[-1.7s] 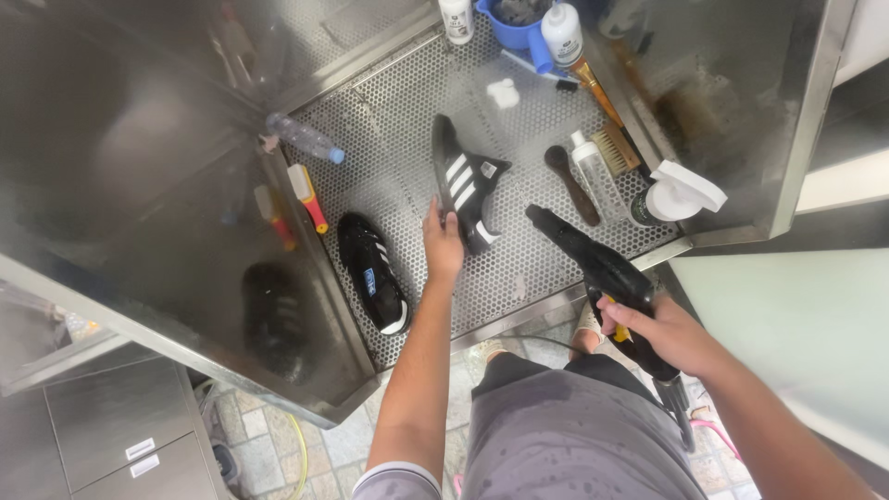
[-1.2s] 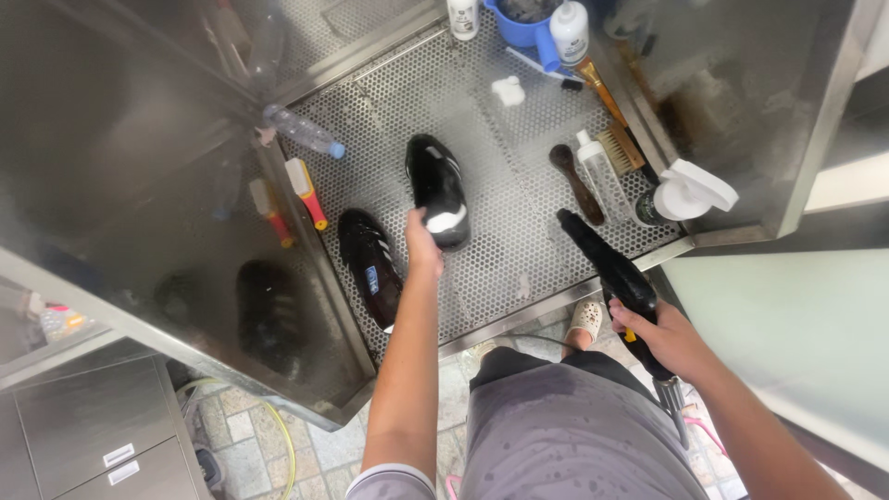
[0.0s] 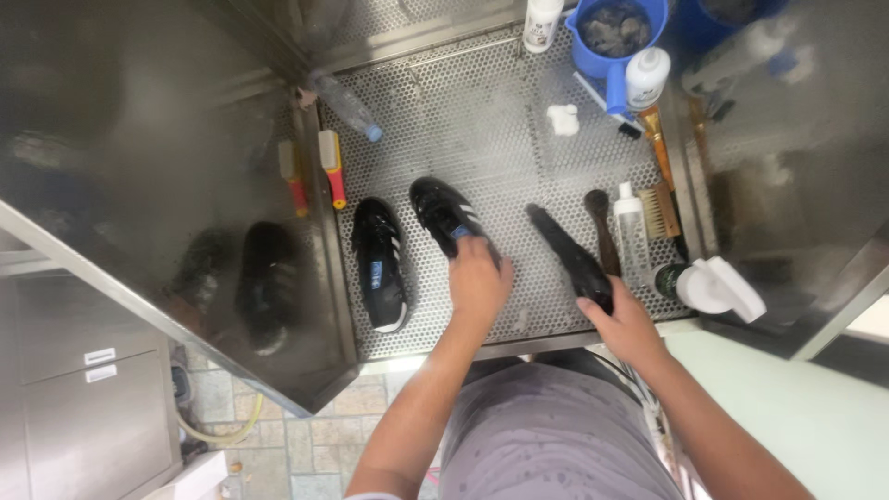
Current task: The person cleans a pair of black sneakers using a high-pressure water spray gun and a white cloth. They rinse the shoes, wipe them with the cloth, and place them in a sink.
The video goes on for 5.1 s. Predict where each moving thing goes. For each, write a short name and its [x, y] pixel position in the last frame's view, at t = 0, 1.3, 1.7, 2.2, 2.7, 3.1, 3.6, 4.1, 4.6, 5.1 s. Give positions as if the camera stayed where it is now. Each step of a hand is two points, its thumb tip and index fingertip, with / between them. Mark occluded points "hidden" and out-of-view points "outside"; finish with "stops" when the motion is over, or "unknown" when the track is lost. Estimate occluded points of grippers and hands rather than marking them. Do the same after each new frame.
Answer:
black sneaker with white stripes: [450, 222] [467, 257] [454, 232] [455, 226] [451, 217] [465, 238] [444, 224] [440, 215] [455, 212] [472, 196]
black spray gun with yellow trigger: [583, 271] [552, 250] stops
small white cleaning cloth: [563, 119] [549, 178] [508, 237] [466, 234] [466, 241] [466, 219] [458, 227] [454, 235] hidden hidden
left hand: [505, 264]/[485, 246] [462, 280]/[463, 254] [466, 273]/[455, 240] [479, 276]/[469, 241] [467, 264]/[458, 224] [455, 258]/[460, 225] [422, 229]/[437, 204] [422, 218]/[434, 194] [424, 215]/[437, 189] [475, 242]/[477, 236]
right hand: [582, 301]/[602, 278] [548, 170]/[557, 174] [510, 220]/[508, 224] [468, 245]/[471, 225] [468, 253]/[464, 236] [465, 234]/[467, 209] [466, 250]/[456, 212] [469, 256]/[461, 235] [498, 244]/[494, 215] [505, 238]/[509, 210]

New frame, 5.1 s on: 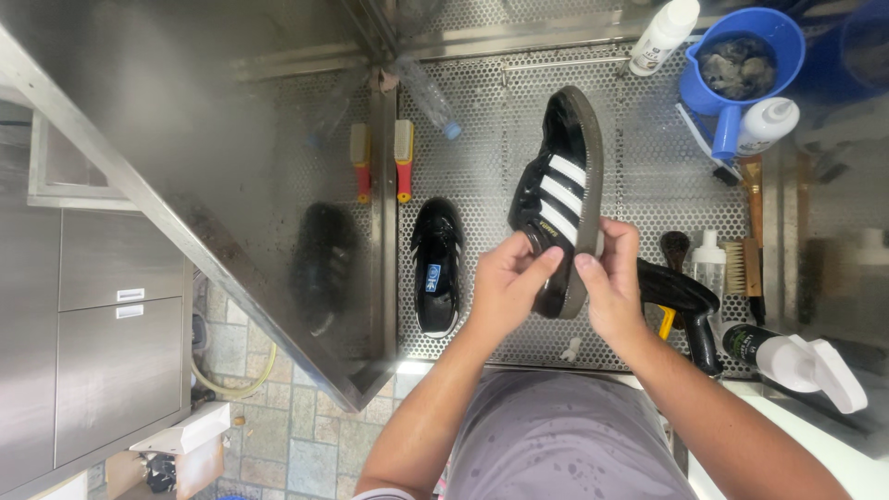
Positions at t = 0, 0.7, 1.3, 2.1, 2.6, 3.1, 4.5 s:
black sneaker with white stripes: [558, 203] [551, 194] [535, 222] [531, 232] [498, 244] [471, 280] [500, 254]
small white cleaning cloth: hidden [546, 239] [557, 237] [540, 237] [542, 254] [504, 279] [518, 259]
left hand: [556, 255]/[557, 248] [532, 244]/[544, 240] [531, 225]/[540, 211] [499, 225]/[520, 213] [474, 235]/[489, 235] [472, 279]/[426, 269] [443, 300]/[432, 286]
right hand: [585, 255]/[594, 224] [556, 276]/[555, 251] [567, 265]/[561, 244] [548, 255]/[548, 236] [545, 265]/[545, 248] [507, 293]/[503, 273] [527, 284]/[517, 268]

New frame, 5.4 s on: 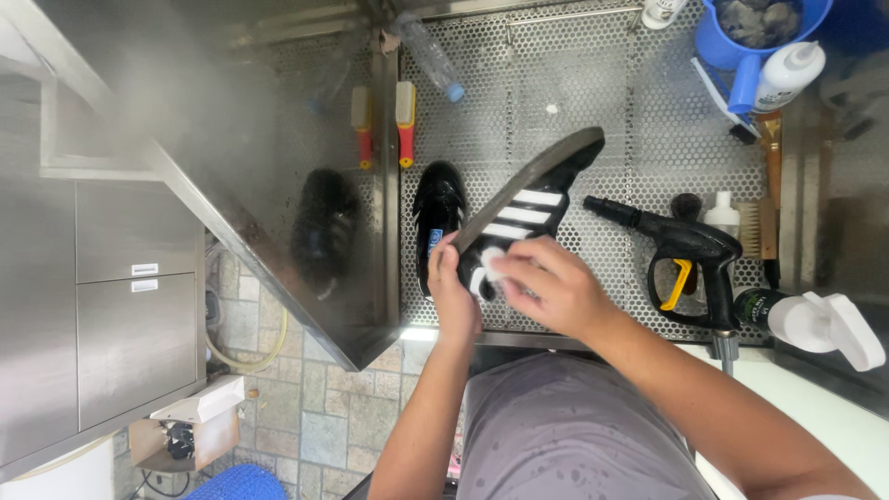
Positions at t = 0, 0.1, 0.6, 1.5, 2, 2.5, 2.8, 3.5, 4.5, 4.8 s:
black sneaker with white stripes: [525, 208] [515, 206] [531, 215] [542, 203] [534, 204] [533, 197] [532, 188] [535, 190] [508, 169] [507, 184]
black spray gun with yellow trigger: [686, 243] [686, 243] [686, 243] [686, 243] [699, 242] [707, 280] [703, 281] [736, 351] [685, 354] [707, 363]
small white cleaning cloth: [493, 261] [544, 210] [560, 219] [676, 125] stops
left hand: [446, 248]/[457, 233] [443, 244]/[483, 237] [457, 247]/[505, 251] [485, 242]/[529, 248] [521, 279]/[509, 264] [551, 202]/[541, 190] [546, 199]/[538, 179] [536, 200]/[546, 186] [506, 144]/[498, 159] [517, 147]/[492, 155]
right hand: [505, 282]/[497, 263] [548, 230]/[548, 211] [566, 230]/[564, 216] [677, 168]/[690, 138] [684, 272]/[731, 238] [659, 295]/[656, 308] [650, 297]/[654, 321] [675, 351]/[669, 356] [643, 374]/[653, 389] [660, 381]/[680, 398]

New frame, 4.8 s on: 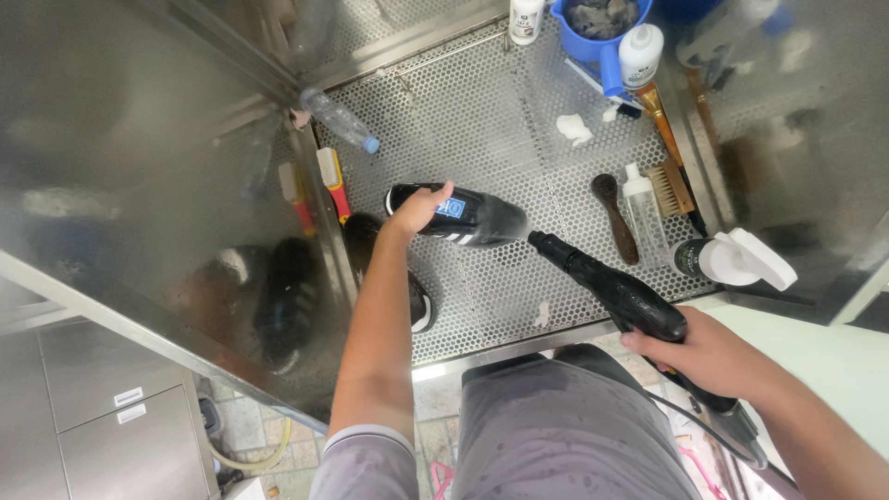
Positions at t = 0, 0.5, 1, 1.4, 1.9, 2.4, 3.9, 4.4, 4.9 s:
black sneaker with white stripes: [456, 215] [457, 217] [465, 202] [450, 170] [448, 167] [437, 159] [501, 227] stops
black spray gun with yellow trigger: [628, 300] [619, 296] [651, 289] [679, 284] [709, 284] [705, 327] [566, 258] stops
left hand: [451, 181]/[437, 196] [442, 176]/[452, 195] [470, 202]/[470, 196] [459, 168]/[455, 163] [470, 193]/[453, 205] [477, 199]/[467, 190] [529, 255]/[514, 214] [539, 282]/[542, 221] [542, 283]/[530, 224]
right hand: [619, 340]/[646, 353] [611, 332]/[640, 345] [636, 323]/[655, 335] [670, 314]/[683, 336] [696, 320]/[698, 340] [692, 359]/[696, 373] [573, 291]/[575, 290] [567, 286]/[574, 283] [570, 288]/[575, 280]

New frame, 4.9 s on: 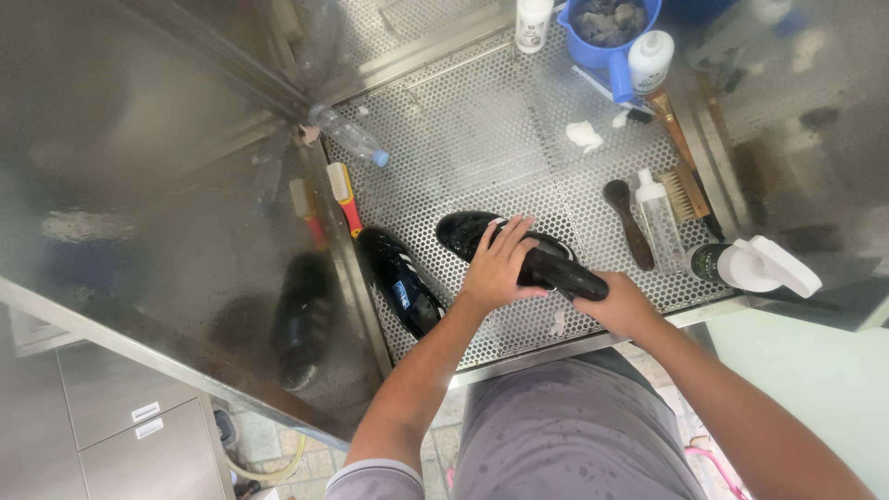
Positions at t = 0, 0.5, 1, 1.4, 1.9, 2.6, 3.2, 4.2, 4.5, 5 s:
black spray gun with yellow trigger: [565, 274] [564, 276] [563, 277] [563, 276] [563, 277] [564, 277] [563, 277] [565, 279] [627, 299] [627, 231]
left hand: [547, 298]/[533, 239] [546, 299]/[529, 242] [547, 298]/[528, 244] [545, 299]/[527, 244] [547, 299]/[529, 245] [537, 295]/[529, 244] [537, 295]/[529, 244] [539, 293]/[533, 232] [500, 268]/[502, 221] [492, 222]/[505, 232]
right hand: [576, 303]/[580, 294] [576, 306]/[576, 296] [576, 305]/[578, 297] [576, 305]/[579, 298] [578, 306]/[580, 295] [576, 306]/[580, 295] [578, 308]/[580, 295] [585, 316]/[582, 300] [640, 335]/[636, 316] [624, 258]/[647, 246]

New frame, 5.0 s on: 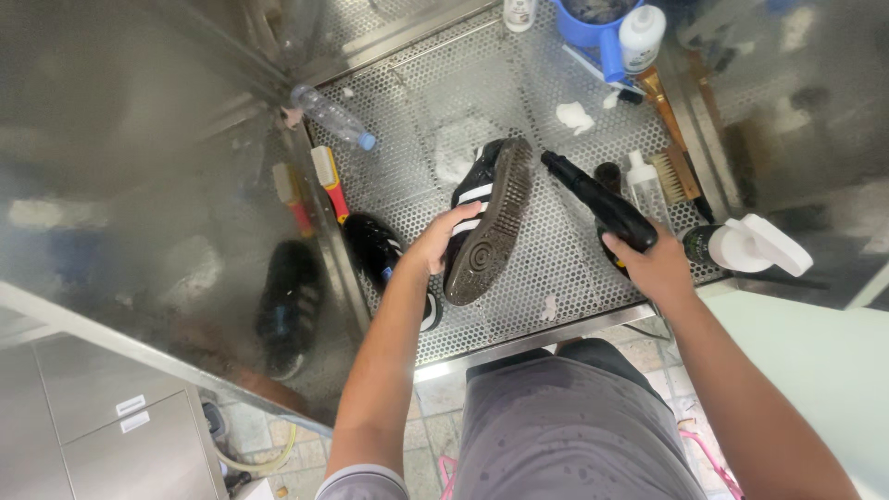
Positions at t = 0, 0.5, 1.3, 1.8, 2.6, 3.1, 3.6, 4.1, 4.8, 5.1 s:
black sneaker with white stripes: [486, 219] [457, 215] [500, 242] [448, 412] [188, 475] [108, 309] [97, 224] [121, 219] hidden hidden
black spray gun with yellow trigger: [611, 212] [605, 191] [606, 201] [606, 201] hidden hidden hidden hidden hidden hidden
tan shoe insole: hidden hidden hidden hidden hidden outside outside [70, 267] [135, 254] [137, 243]
left hand: [476, 205]/[490, 216] [431, 193]/[487, 204] [511, 261]/[466, 228] [440, 453]/[417, 404] outside [225, 472]/[214, 460] [173, 389]/[169, 381] [142, 273]/[130, 272] [163, 271]/[144, 270] [175, 285]/[158, 268]
right hand: [608, 240]/[631, 228] [596, 217]/[646, 166] [540, 256]/[543, 219] [515, 318]/[476, 345] [224, 461]/[217, 477] [127, 312]/[136, 296] [110, 229]/[106, 199] [138, 235]/[108, 210] [202, 233]/[187, 217] [184, 246]/[174, 235]

